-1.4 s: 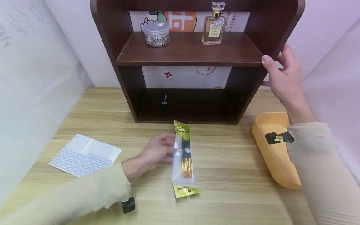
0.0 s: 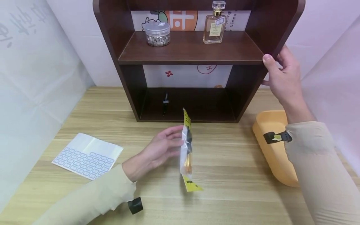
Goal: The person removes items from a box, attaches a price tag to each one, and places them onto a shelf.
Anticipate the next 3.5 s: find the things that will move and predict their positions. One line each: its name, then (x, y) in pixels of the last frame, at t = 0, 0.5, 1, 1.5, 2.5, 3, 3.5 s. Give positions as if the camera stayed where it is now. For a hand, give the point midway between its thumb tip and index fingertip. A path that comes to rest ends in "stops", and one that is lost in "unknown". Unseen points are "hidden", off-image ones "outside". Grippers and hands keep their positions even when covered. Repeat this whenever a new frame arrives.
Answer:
yellow and clear pack of paintbrushes: (187, 151) (197, 141) (205, 130) (210, 117) (209, 110) (204, 108) (201, 111)
left hand: (187, 134) (197, 126) (205, 116) (210, 105) (208, 96) (202, 98) (194, 102)

